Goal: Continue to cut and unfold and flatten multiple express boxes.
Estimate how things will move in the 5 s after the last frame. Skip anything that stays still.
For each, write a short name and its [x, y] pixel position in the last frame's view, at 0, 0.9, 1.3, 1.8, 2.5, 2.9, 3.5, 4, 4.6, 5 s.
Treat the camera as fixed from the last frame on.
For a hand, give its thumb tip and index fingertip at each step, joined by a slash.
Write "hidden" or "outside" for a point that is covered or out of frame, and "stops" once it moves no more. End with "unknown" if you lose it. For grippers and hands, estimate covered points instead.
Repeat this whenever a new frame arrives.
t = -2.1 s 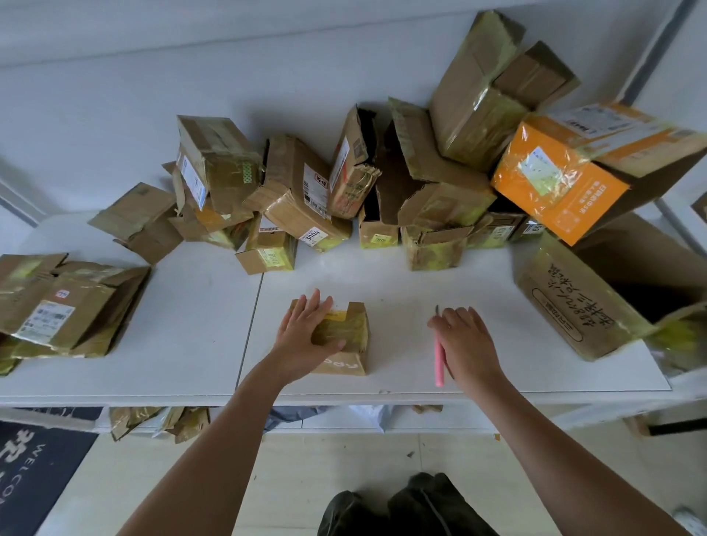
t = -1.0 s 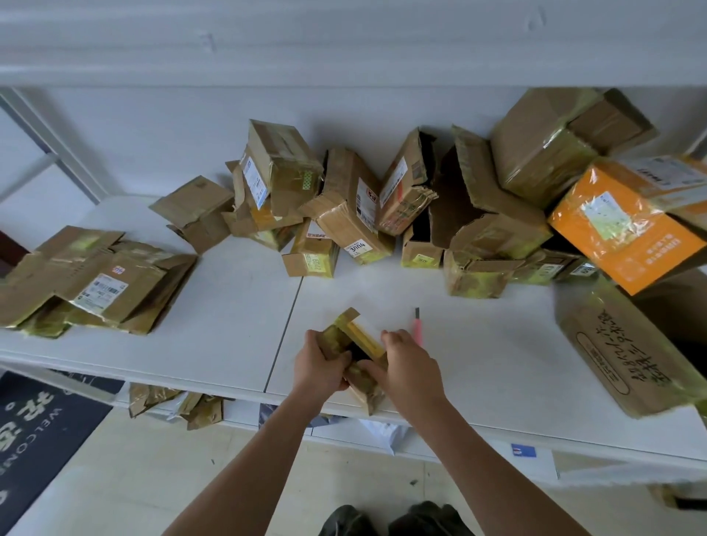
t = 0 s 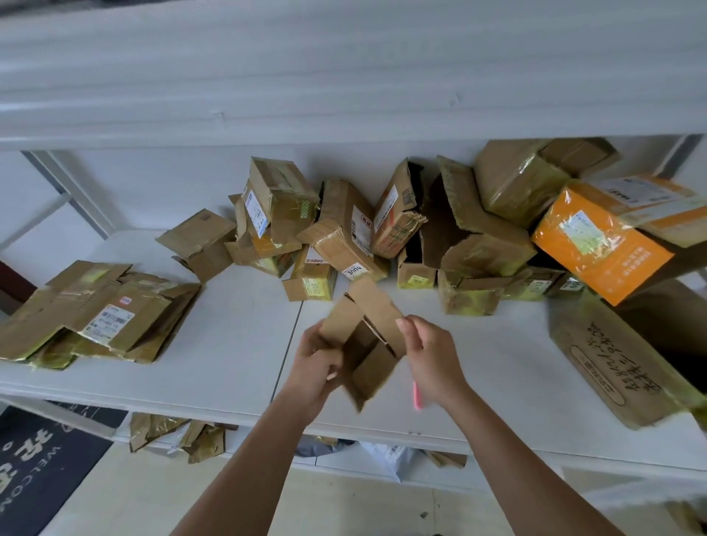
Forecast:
small brown box printed 'moody': [362, 343] [374, 366] [354, 362] [340, 385] [349, 354] [354, 347] [363, 359] [361, 364] [358, 360] [327, 355]
left hand: [341, 360]/[339, 325] [360, 358]/[340, 366] [306, 366]/[329, 369] [299, 395]/[293, 401] [297, 364]/[293, 359] [343, 343]/[331, 316] [319, 331]/[334, 349] [335, 327]/[319, 330] [327, 355]/[318, 338] [315, 393]/[328, 358]
right hand: [401, 316]/[399, 339] [374, 371]/[415, 331] [403, 378]/[377, 343] [381, 421]/[345, 418] [400, 331]/[393, 336] [392, 331]/[384, 322] [382, 344]/[395, 321] [386, 374]/[368, 335] [389, 372]/[363, 333] [353, 389]/[323, 350]

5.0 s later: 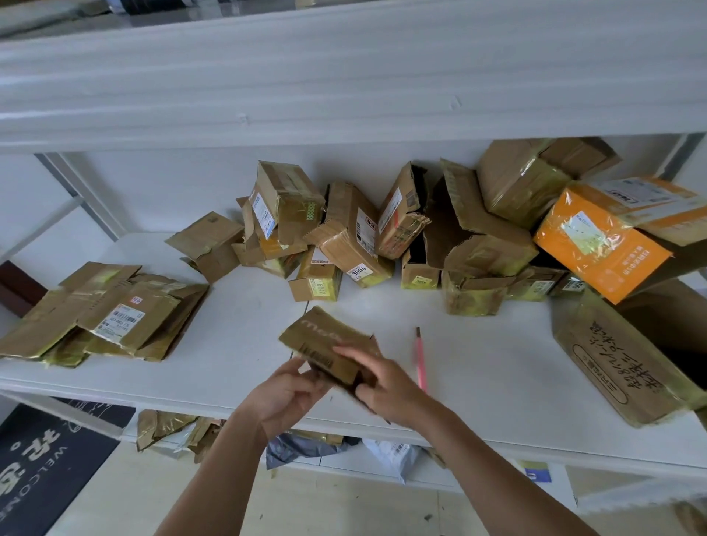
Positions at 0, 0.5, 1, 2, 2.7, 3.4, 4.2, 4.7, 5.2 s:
small brown box printed 'moody': [334, 351] [325, 402] [326, 395] [240, 387] [149, 310] [142, 329] [144, 324] [151, 318] [130, 311]
small brown box with white shipping label: [208, 245] [208, 245] [208, 245] [208, 245] [208, 245] [208, 245] [208, 245] [192, 236] [179, 271]
left hand: [322, 388]/[334, 355] [270, 419]/[271, 422] [284, 382]/[279, 403] [202, 424]/[200, 415] [128, 333]/[130, 337] [131, 333]/[122, 318] [161, 327]/[132, 300] [174, 328]/[147, 300] [124, 310]/[126, 298]
right hand: [358, 385]/[329, 347] [332, 421]/[320, 401] [330, 432]/[325, 396] [285, 367]/[288, 363] [187, 294]/[189, 280] [170, 305]/[174, 299] [150, 304]/[149, 286] [182, 262]/[186, 235] [180, 305]/[192, 263]

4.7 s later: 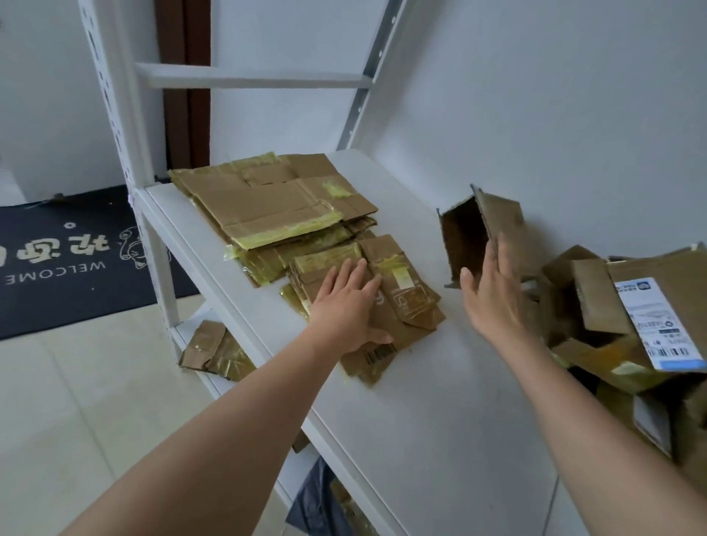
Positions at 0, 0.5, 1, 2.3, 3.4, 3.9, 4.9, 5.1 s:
small brown box printed 'moody': [370, 296] [386, 281] stops
small brown box with white shipping label: [486, 239] [599, 357] outside outside outside outside outside outside
left hand: [390, 335]/[380, 268] [453, 325]/[451, 298] outside outside outside outside outside outside
right hand: [464, 266]/[494, 237] [693, 501]/outside outside outside outside outside outside outside

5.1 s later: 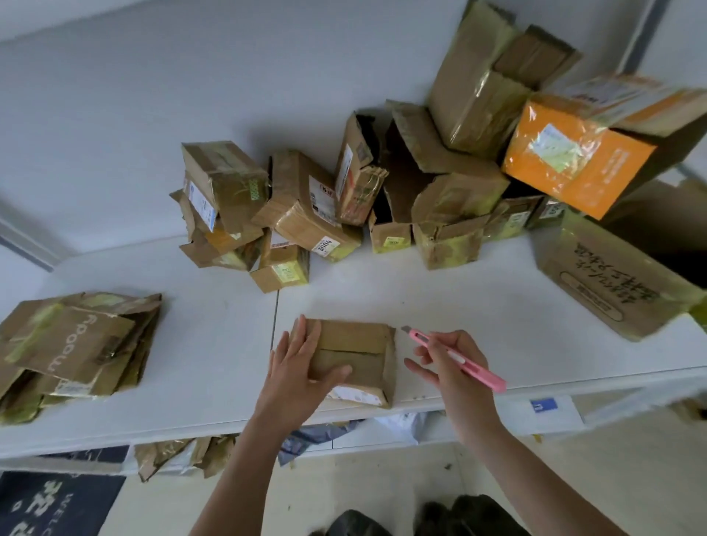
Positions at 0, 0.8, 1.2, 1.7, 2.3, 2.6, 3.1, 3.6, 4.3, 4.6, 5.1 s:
small brown box with white shipping label: [348, 361] [343, 350] [344, 348] [344, 347] [343, 349] [344, 348] [313, 376] [316, 353] stops
pink utility knife: [455, 359] [432, 357] [452, 409] [437, 361] [451, 377] [463, 389] [436, 396] [406, 347] [406, 350] [402, 349] [404, 379]
left hand: [345, 361]/[314, 316] [347, 365]/[308, 312] [347, 360]/[309, 312] [347, 361]/[309, 315] [345, 360]/[312, 320] [347, 360]/[313, 318] [299, 342]/[269, 319] [326, 360]/[302, 353] [323, 352]/[311, 313] stops
right hand: [430, 341]/[427, 344] [405, 335]/[403, 342] [411, 387]/[416, 400] [404, 334]/[399, 335] [411, 355]/[411, 363] [419, 366]/[417, 374] [400, 367]/[397, 368] [375, 320]/[374, 320] [378, 328]/[375, 327] [373, 329]/[373, 332] [367, 358]/[372, 365]

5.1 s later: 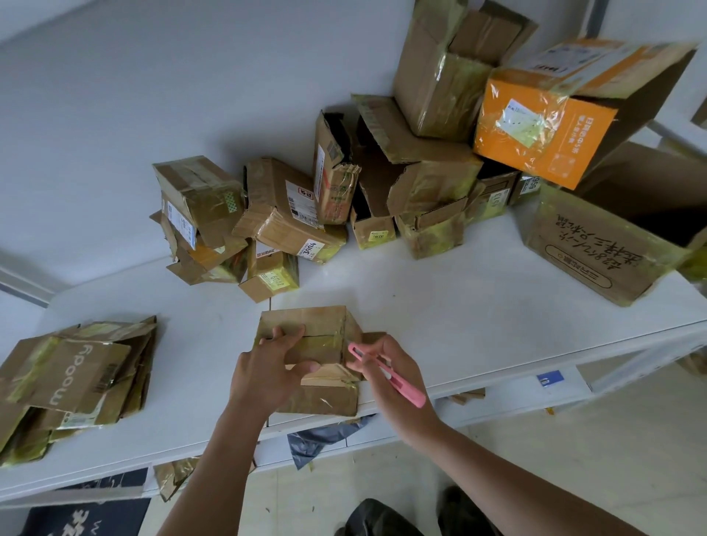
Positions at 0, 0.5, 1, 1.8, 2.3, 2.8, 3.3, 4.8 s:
small brown box with white shipping label: [313, 356] [313, 357] [311, 356] [306, 372] [307, 368] [307, 349] [303, 333] [317, 340]
pink utility knife: [388, 375] [412, 348] [377, 374] stops
left hand: [315, 354]/[300, 319] [320, 359]/[300, 320] [320, 352]/[301, 327] [287, 366]/[261, 366] [286, 367]/[261, 365] [286, 338]/[263, 343] [283, 374]/[236, 361] [244, 334]/[252, 351]
right hand: [359, 356]/[365, 362] [398, 330]/[394, 324] [376, 307]/[361, 291] [305, 363]/[311, 331] [316, 324]/[329, 332] [341, 312]/[352, 334] [358, 294]/[355, 307] [329, 328]/[355, 277]

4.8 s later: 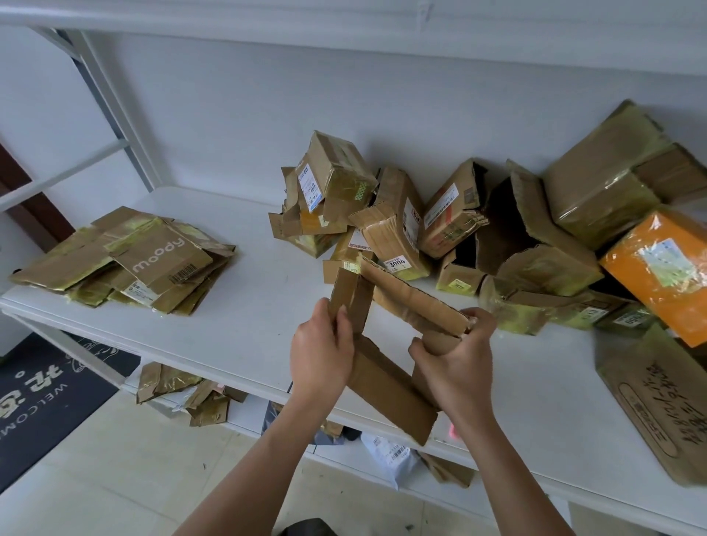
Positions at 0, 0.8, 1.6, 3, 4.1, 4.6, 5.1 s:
small brown box with white shipping label: [395, 345] [368, 354] [365, 371] [163, 236] [184, 271] [183, 271] [175, 260]
left hand: [339, 305]/[337, 323] [319, 344]/[334, 338] [323, 371]/[310, 343] [102, 256]/[88, 256] [147, 297]/[142, 264] [150, 299]/[153, 266] [144, 280]/[146, 253]
right hand: [408, 341]/[456, 311] [381, 375]/[376, 339] [355, 393]/[363, 373] [198, 228]/[214, 210] [209, 272]/[217, 258] [185, 269]/[204, 249] [178, 257]/[198, 235]

